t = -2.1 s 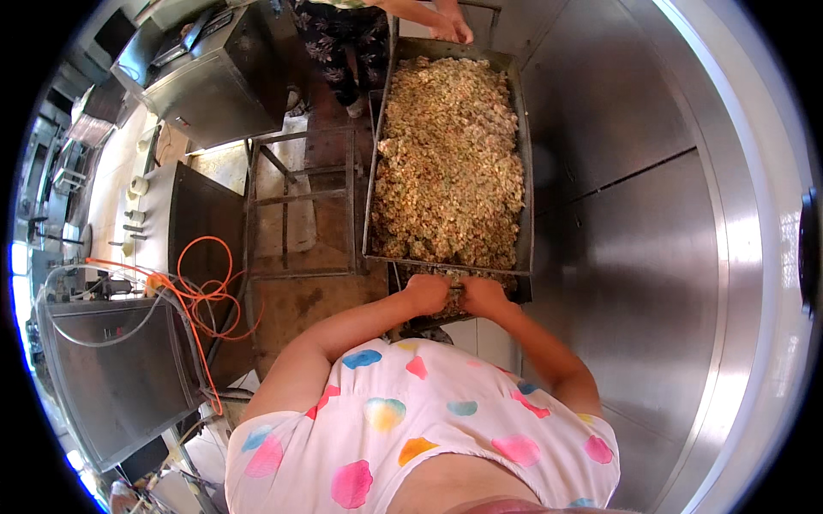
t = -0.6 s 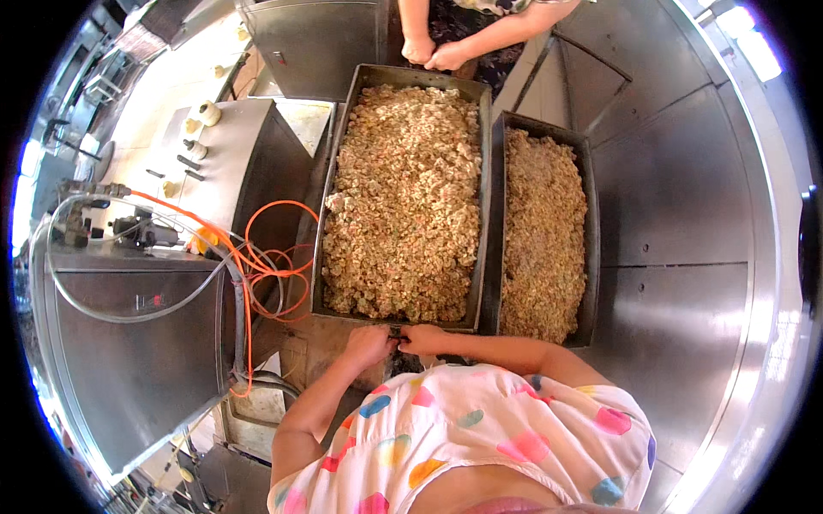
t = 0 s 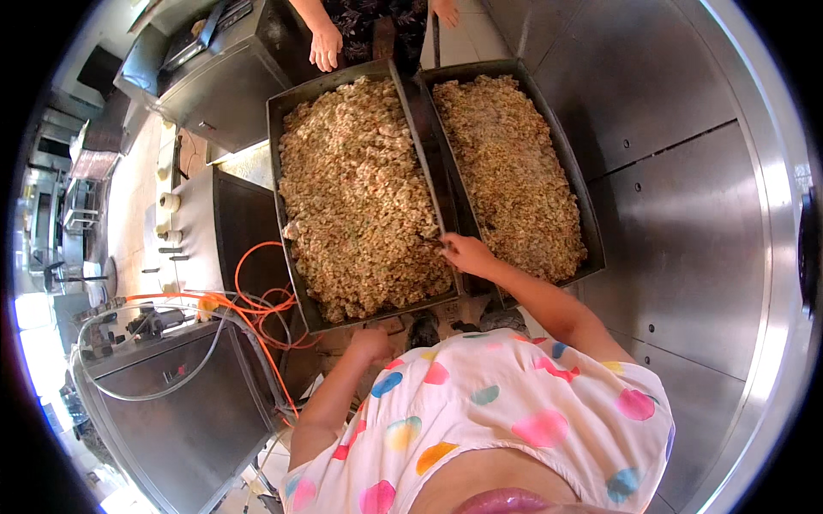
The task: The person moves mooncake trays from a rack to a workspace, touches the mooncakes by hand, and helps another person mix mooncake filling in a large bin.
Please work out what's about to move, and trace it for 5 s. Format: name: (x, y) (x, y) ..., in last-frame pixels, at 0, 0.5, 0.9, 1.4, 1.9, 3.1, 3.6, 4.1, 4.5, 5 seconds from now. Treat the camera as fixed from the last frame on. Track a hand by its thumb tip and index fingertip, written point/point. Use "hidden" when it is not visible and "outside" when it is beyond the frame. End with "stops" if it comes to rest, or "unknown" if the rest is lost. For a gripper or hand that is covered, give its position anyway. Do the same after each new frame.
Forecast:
metal bin of mooncake filling: (509, 177) (509, 177) (509, 177) (509, 177) (515, 147) (525, 140) (566, 146) (569, 144) (553, 153) (497, 146)
left hand: (392, 353)/(382, 334) (413, 358)/(392, 348) (502, 334)/(489, 332) (496, 324)/(489, 319) (545, 280)/(534, 268) (572, 286)/(557, 279) (609, 270)/(597, 261) (626, 263)/(610, 263) (627, 236)/(612, 241) (619, 173)/(616, 180)
right hand: (447, 252)/(445, 239) (557, 322)/(555, 314) (540, 295)/(535, 285) (552, 278)/(550, 267) (548, 273)/(552, 269) (576, 274)/(572, 268) (618, 251)/(613, 246) (631, 256)/(625, 249) (631, 231)/(622, 227) (621, 164)/(614, 162)

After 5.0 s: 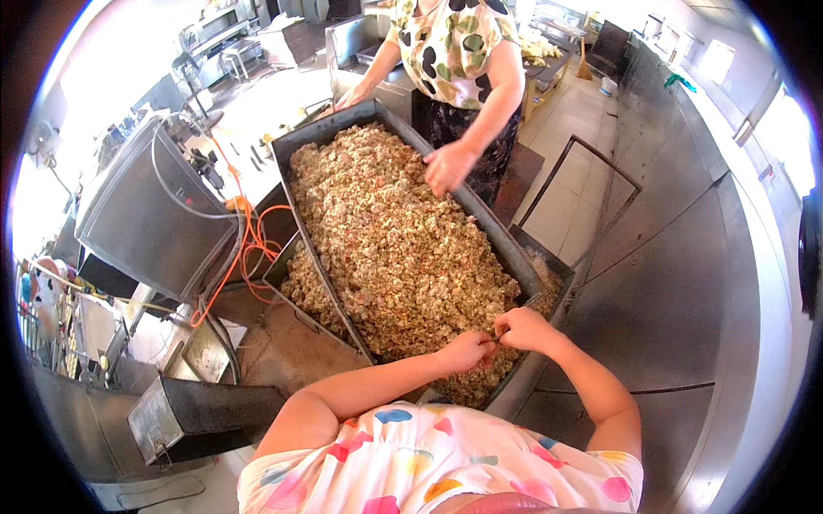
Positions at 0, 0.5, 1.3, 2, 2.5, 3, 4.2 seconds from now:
metal bin of mooncake filling: (399, 244) (391, 241) (377, 216) (372, 209) (373, 208) (377, 204) (381, 203)
left hand: (494, 347)/(491, 355) (336, 261)/(331, 247) (367, 239)/(361, 219) (377, 237)/(368, 217) (382, 234)/(376, 216) (382, 227)/(377, 223) (383, 231)/(377, 223)
right hand: (506, 342)/(502, 337) (511, 328)/(507, 322) (522, 280)/(521, 276) (523, 256)/(521, 258) (489, 274)/(502, 279) (485, 269)/(502, 276) (484, 268)/(509, 276)

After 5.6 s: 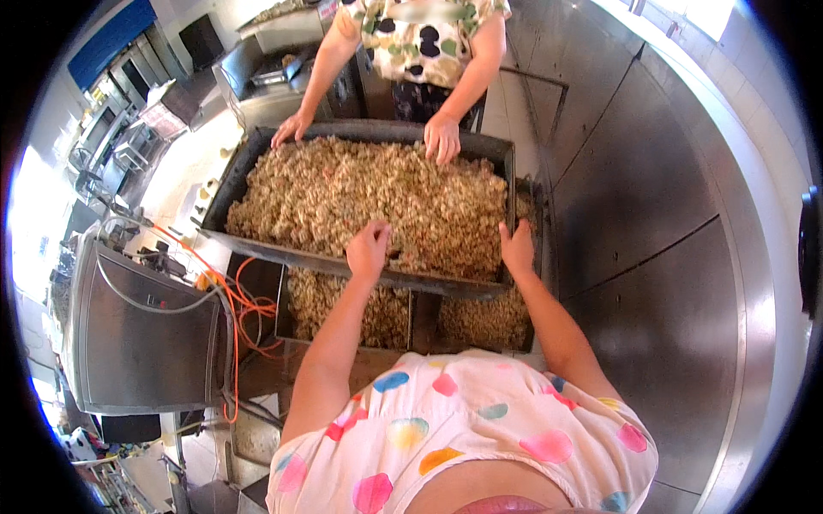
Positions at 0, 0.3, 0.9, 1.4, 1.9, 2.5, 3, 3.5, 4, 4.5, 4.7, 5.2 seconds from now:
left hand: (387, 227)/(382, 223) (392, 214)/(390, 205) (404, 226)/(400, 214) (405, 226)/(400, 221) (410, 229)/(407, 219) (411, 229)/(403, 219) (412, 228)/(407, 219) (407, 226)/(404, 216) (404, 223)/(403, 217) (409, 222)/(406, 220) stops
right hand: (502, 223)/(524, 218) (499, 215)/(523, 208) (499, 229)/(525, 220) (498, 231)/(524, 218) (500, 234)/(525, 220) (499, 232)/(524, 220) (501, 231)/(525, 219) (500, 230)/(524, 218) (500, 230)/(523, 218) (500, 227)/(523, 218) (500, 229)/(524, 219) (482, 249)/(484, 237)

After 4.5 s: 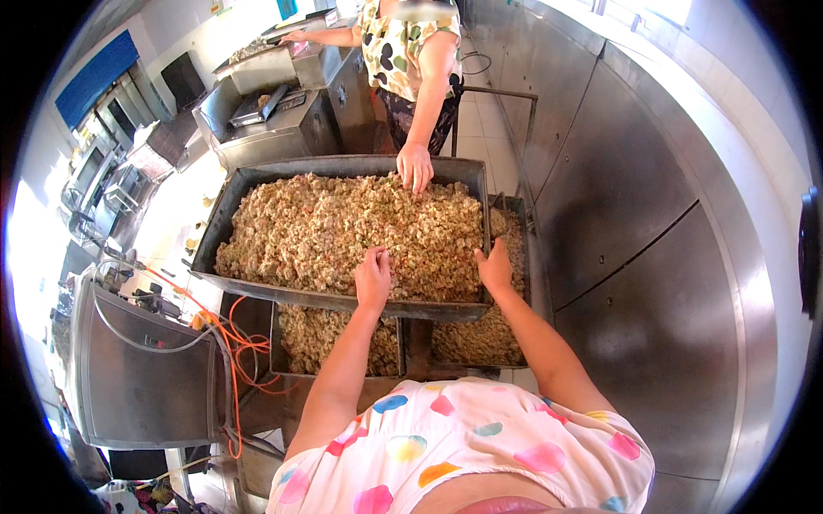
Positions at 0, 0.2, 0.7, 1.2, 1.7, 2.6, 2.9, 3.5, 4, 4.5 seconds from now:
left hand: (387, 254)/(384, 252) (386, 257)/(384, 254) (389, 252)/(387, 255) (392, 260)/(387, 257) (392, 262)/(390, 261) (439, 278)/(431, 270) (452, 331)/(441, 310) (457, 499)/(432, 497) outside outside
right hand: (477, 251)/(500, 239) (477, 252)/(501, 239) (459, 274)/(460, 262) (448, 280)/(455, 267) (445, 280)/(453, 272) (458, 283)/(465, 262) (459, 293)/(461, 268) (492, 355)/(491, 329) outside outside

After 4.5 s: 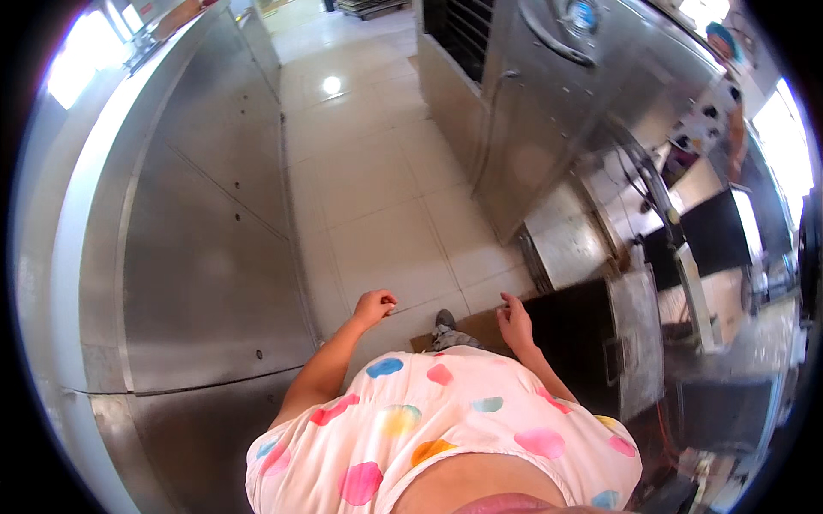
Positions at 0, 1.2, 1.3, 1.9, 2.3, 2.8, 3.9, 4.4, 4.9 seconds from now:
left hand: (392, 309)/(394, 305) (331, 90)/(330, 92) (328, 90)/(327, 93) (286, 83)/(284, 85) (306, 29)/(306, 32) (293, 27)/(292, 29) outside outside outside
right hand: (501, 313)/(504, 296) (419, 116)/(422, 121) (415, 111)/(419, 115) (356, 40)/(357, 43) (365, 31)/(367, 33) (335, 6)/(336, 8) outside outside outside

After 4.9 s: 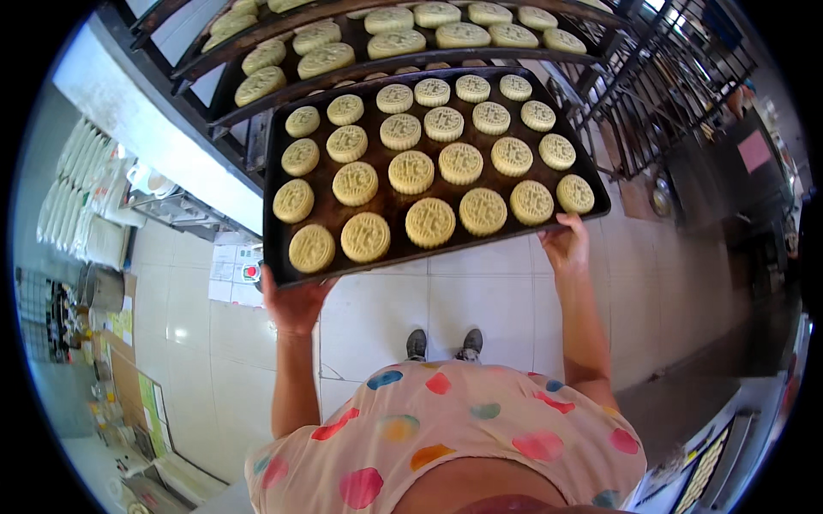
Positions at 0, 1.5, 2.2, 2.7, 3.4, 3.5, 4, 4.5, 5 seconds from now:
black baking tray of mooncakes: (432, 164) (678, 508) outside (671, 510) (669, 496) (669, 495) (675, 493) stops
round patterned mooncake: (395, 98) (698, 480) (689, 496) (688, 488) (690, 481) (690, 481) (690, 477) stops
left hand: (263, 258)/(297, 231) (696, 453)/(691, 456) (690, 478)/(686, 478) (689, 468)/(682, 464) (675, 463)/(664, 458) (672, 462)/(661, 459) (672, 466)/(661, 466) stops
right hand: (560, 212)/(559, 196) outside outside outside outside outside (688, 476)/(695, 474) (684, 470)/(690, 466) (689, 468)/(696, 465)

